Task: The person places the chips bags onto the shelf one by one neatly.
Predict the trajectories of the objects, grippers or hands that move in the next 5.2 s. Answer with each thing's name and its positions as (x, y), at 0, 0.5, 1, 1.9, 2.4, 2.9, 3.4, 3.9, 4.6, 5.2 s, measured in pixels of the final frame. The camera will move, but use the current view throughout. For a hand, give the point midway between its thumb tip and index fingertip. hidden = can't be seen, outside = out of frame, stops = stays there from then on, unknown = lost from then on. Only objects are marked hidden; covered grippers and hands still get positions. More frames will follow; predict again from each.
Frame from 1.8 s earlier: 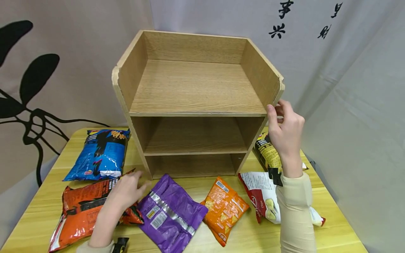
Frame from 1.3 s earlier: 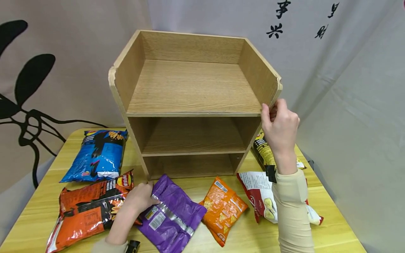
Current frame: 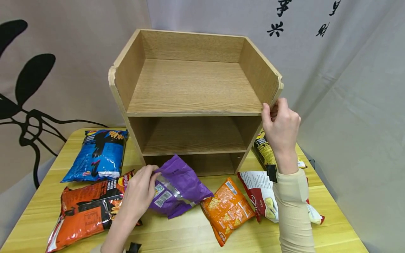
purple Krax chips bag: (177, 187) (181, 198) (183, 197) (187, 197) (197, 141) (214, 111) (221, 107) (223, 109) (220, 95) (221, 88)
left hand: (157, 171) (174, 211) unknown

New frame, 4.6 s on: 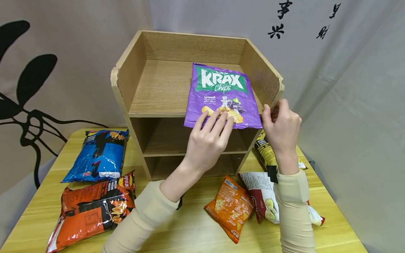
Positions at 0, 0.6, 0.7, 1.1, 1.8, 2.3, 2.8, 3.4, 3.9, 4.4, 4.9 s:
purple Krax chips bag: (222, 96) (223, 89) (223, 86) (224, 85) (224, 75) stops
small orange corn chips bag: (231, 207) (231, 207) (231, 207) (231, 207) (231, 207) (232, 207) (229, 204) (227, 199) (214, 198) (208, 196) (203, 193)
left hand: (226, 120) (223, 113) (223, 112) (230, 113) (241, 138) (233, 220) (230, 207) (224, 196) (210, 186) unknown

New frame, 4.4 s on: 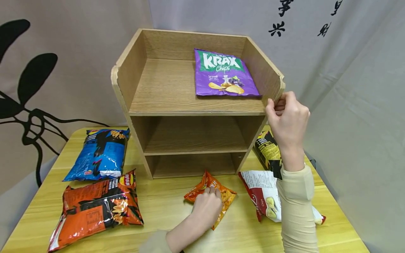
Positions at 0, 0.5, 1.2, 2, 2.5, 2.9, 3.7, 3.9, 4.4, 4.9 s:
small orange corn chips bag: (209, 194) (204, 192) (201, 188) (174, 113) (173, 106) (172, 99) (167, 95) (165, 88) (165, 85) (166, 81)

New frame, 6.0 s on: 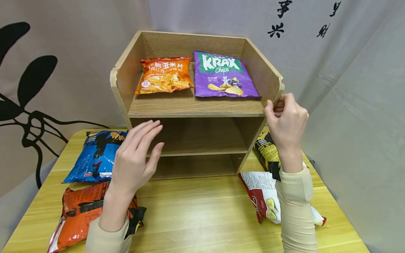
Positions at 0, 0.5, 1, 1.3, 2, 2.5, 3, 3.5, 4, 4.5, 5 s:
red and black Lay's chips bag: (95, 210) (95, 210) (96, 210) (96, 211) (103, 203) (108, 182) (108, 183) (106, 186) (107, 196) (125, 197) (132, 204)
left hand: (159, 133) (115, 178) (111, 188) (113, 189) (114, 190) (116, 183) (119, 183) (118, 184) (117, 193) (136, 198) (139, 210)

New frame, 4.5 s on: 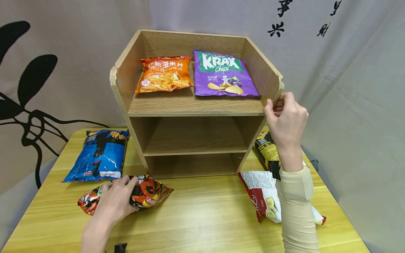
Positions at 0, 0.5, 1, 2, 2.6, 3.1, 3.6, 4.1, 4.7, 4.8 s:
red and black Lay's chips bag: (125, 195) (131, 203) (133, 210) (167, 204) (180, 191) (179, 156) (183, 156) (185, 158) (196, 153) (200, 152)
left hand: (136, 197) (139, 209) (130, 201) (160, 199) (170, 189) (168, 159) (185, 165) (171, 171) (181, 166) (186, 167)

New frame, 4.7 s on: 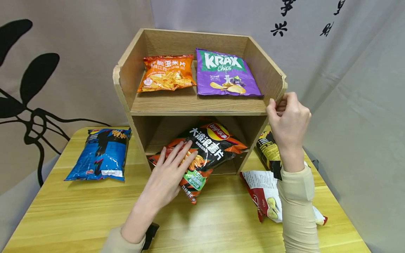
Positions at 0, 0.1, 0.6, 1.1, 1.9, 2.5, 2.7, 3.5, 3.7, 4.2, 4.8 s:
red and black Lay's chips bag: (198, 153) (202, 152) (211, 149) (213, 146) (218, 138) (223, 133) (223, 133) (223, 129) (223, 129) stops
left hand: (183, 165) (188, 166) (205, 165) (215, 168) (222, 156) (229, 148) (230, 150) (227, 147) (228, 147) (226, 143) (211, 156)

